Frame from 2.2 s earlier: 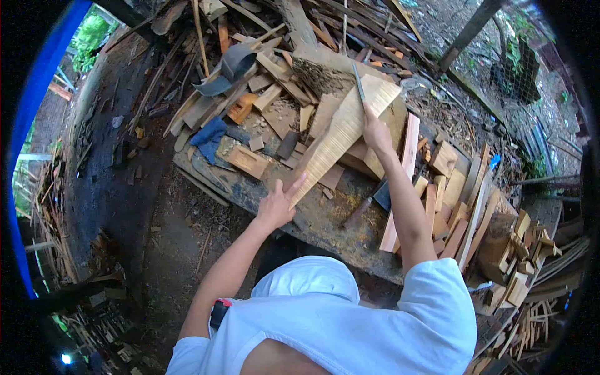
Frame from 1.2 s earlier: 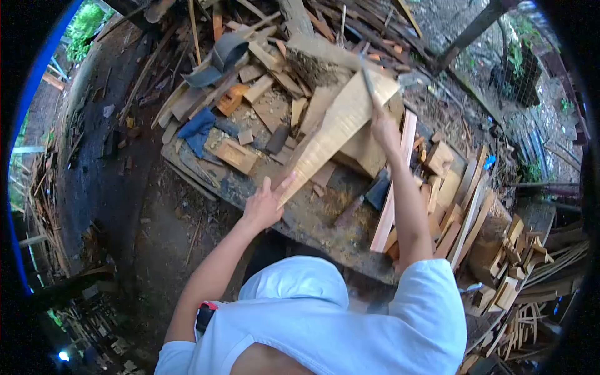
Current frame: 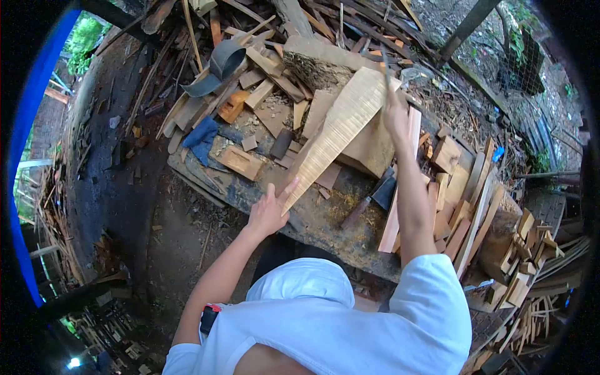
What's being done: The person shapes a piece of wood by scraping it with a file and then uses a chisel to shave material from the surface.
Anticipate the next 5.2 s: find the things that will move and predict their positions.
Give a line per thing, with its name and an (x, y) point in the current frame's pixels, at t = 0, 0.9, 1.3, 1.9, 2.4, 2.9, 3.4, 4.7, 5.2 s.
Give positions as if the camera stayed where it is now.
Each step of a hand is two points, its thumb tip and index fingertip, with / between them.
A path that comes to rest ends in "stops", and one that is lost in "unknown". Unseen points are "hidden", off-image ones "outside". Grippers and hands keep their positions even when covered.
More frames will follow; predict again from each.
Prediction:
tapered pale wood piece: (333, 134) (334, 134) (333, 135) (331, 138) (330, 141) (324, 145) stops
narrow metal file: (387, 79) (380, 91) (363, 95) (364, 93) (362, 83) (359, 94) (362, 95) (365, 88) (364, 88)
left hand: (283, 214)/(296, 177) (284, 213)/(296, 177) (284, 214)/(295, 177) (284, 214)/(295, 178) (284, 214)/(295, 178) (271, 228)/(275, 196) stops
right hand: (388, 99)/(390, 83) (382, 110)/(383, 93) (369, 123)/(368, 103) (371, 119)/(369, 102) (365, 115)/(365, 99) (367, 121)/(367, 106) (366, 120)/(366, 108) (369, 117)/(370, 102) (367, 115)/(369, 100)

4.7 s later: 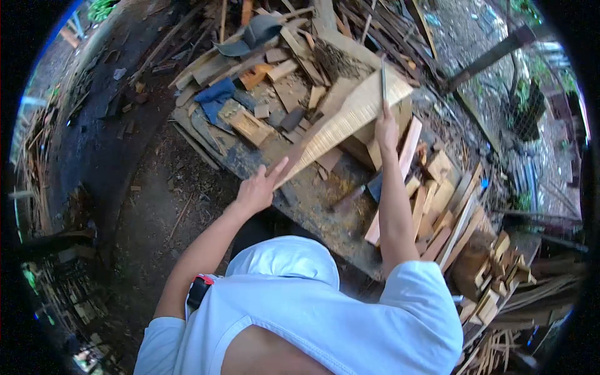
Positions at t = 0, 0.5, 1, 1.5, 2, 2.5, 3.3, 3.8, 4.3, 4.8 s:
narrow metal file: (383, 86) (382, 86) (372, 89) (380, 87) (395, 80) (409, 74) (400, 76) (388, 83) (375, 88) (369, 89)
right hand: (382, 111)/(384, 99) (380, 109)/(383, 98) (375, 119)/(376, 104) (381, 110)/(383, 98) (393, 100)/(395, 88) (406, 91)/(409, 82) (397, 102)/(401, 90) (385, 105)/(389, 93) (375, 115)/(378, 101) (371, 115)/(373, 102)

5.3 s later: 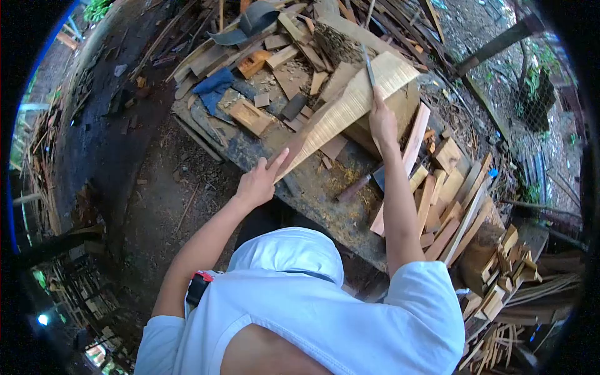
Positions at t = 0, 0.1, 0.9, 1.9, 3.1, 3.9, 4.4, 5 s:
narrow metal file: (369, 71) (376, 66) (362, 74) (352, 81) (331, 92) (314, 108) stops
right hand: (374, 101)/(375, 86) (378, 96)/(379, 81) (367, 104)/(367, 91) (353, 116)/(356, 97) (334, 133)/(338, 115) (321, 152)/(322, 130) stops

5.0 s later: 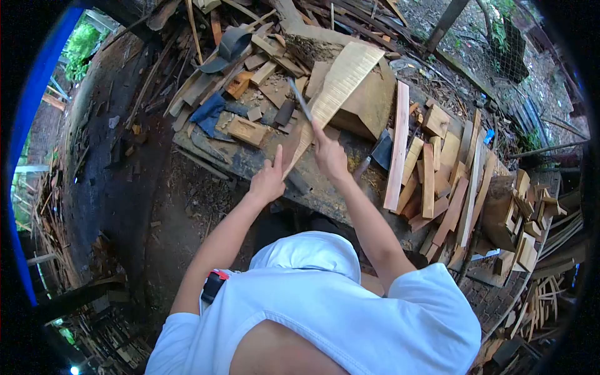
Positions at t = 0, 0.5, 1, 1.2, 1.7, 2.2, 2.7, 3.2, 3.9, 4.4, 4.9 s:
narrow metal file: (302, 102) (312, 101) (322, 91) (335, 74) (339, 73) (336, 79) (341, 72) (346, 65) (357, 55) (358, 53) (363, 53)
right hand: (317, 139)/(315, 119) (325, 136)/(323, 119) (334, 123)/(333, 105) (341, 105)/(340, 89) (345, 100)/(344, 84) (343, 110)/(343, 93) (348, 101)/(346, 86) (353, 92)/(351, 78) (359, 80)/(358, 67) (360, 77)/(360, 66) (368, 75)/(367, 62)

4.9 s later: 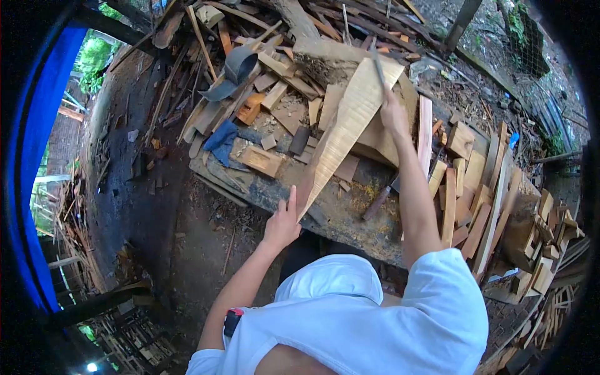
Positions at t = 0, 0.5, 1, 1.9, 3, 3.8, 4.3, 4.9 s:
tapered pale wood piece: (343, 130) (343, 130) (342, 129) (329, 134) (360, 141) (366, 139) (375, 133) (375, 133)
narrow metal file: (380, 71) (391, 72) (397, 54) (439, 186) stops
wide chisel with brown handle: (386, 191) (386, 191) (386, 191) (386, 191) (371, 244) (368, 199) (376, 162) (376, 139)
left hand: (296, 225)/(290, 188) (296, 228)/(291, 189) (296, 226)/(291, 187) (306, 209)/(293, 183) (337, 206)/(340, 217) (358, 215)/(362, 189) (372, 184)/(384, 159) (372, 153)/(382, 137)
right hand: (387, 98)/(384, 82) (392, 88)/(391, 76) (399, 76)/(400, 64) (428, 214)/(439, 205) (352, 264)/(374, 251) (361, 232)/(379, 212) (367, 192)/(384, 176) (367, 171)/(384, 156)

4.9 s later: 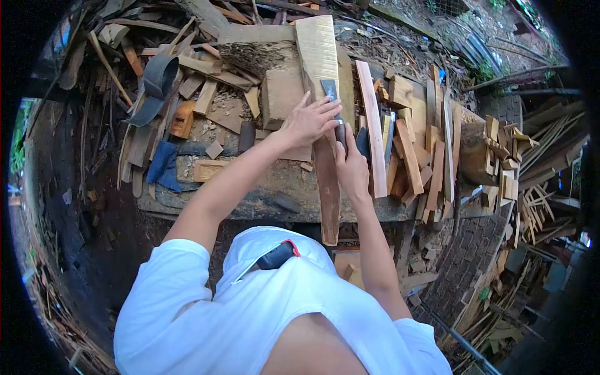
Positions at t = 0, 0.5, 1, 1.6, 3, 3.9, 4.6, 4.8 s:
wide chisel with brown handle: (337, 114) (337, 109) (332, 100) (325, 89) (346, 140) (345, 134) (347, 173) (348, 168)
left hand: (335, 128)/(339, 110) (335, 124)/(338, 104) (334, 114)/(335, 95) (329, 100)/(329, 84) (347, 165)/(348, 138) (327, 141)/(346, 127) (329, 181)/(347, 169) (329, 177)/(348, 166)
right hand: (338, 147)/(348, 128) (341, 140)/(351, 119) (337, 132)/(346, 111) (332, 121)/(341, 102) (347, 175)/(359, 154) (346, 170)/(358, 148) (349, 208)/(361, 187) (349, 206)/(360, 184)

